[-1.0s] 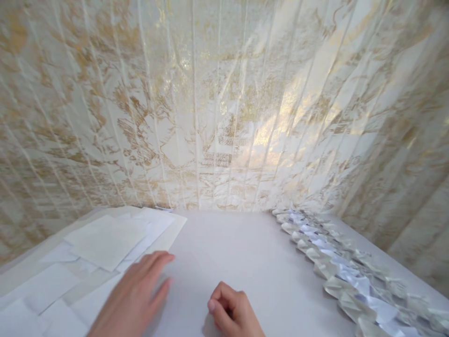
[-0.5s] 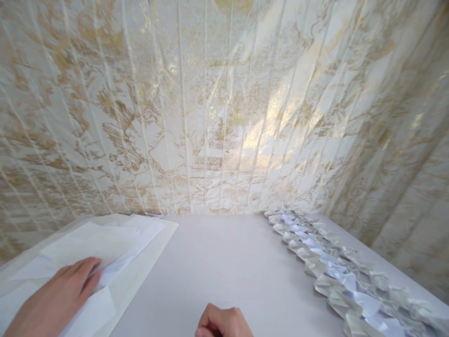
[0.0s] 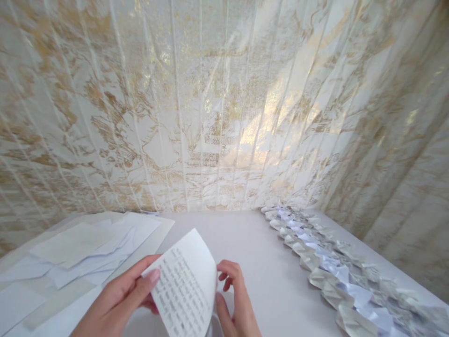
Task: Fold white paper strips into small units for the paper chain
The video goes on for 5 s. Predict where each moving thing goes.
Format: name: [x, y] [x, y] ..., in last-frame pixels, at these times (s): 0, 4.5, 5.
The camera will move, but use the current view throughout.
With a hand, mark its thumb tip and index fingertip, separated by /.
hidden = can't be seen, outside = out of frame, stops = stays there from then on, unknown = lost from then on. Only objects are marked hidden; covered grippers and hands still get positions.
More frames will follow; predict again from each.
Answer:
white paper sheet with handwriting: [184, 284] [199, 283] [204, 294]
right hand: [220, 299]/[217, 272] [230, 310]/[207, 292] [210, 303]/[204, 289]

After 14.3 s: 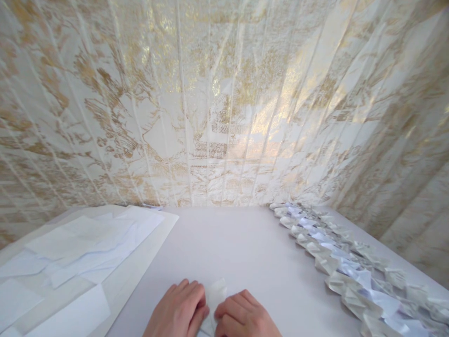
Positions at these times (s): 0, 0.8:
left hand: [198, 304]/[200, 319] [201, 304]/[206, 306]
right hand: [215, 320]/[221, 334] outside

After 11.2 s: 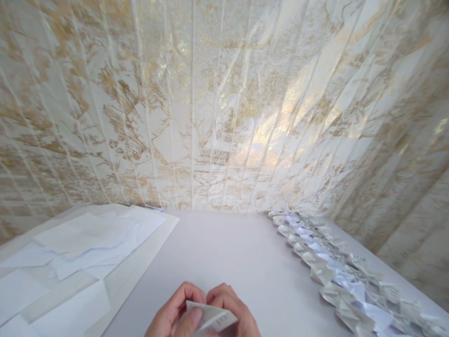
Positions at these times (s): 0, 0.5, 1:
right hand: [201, 336]/[211, 327] [213, 317]/[218, 321] [224, 309]/[223, 312]

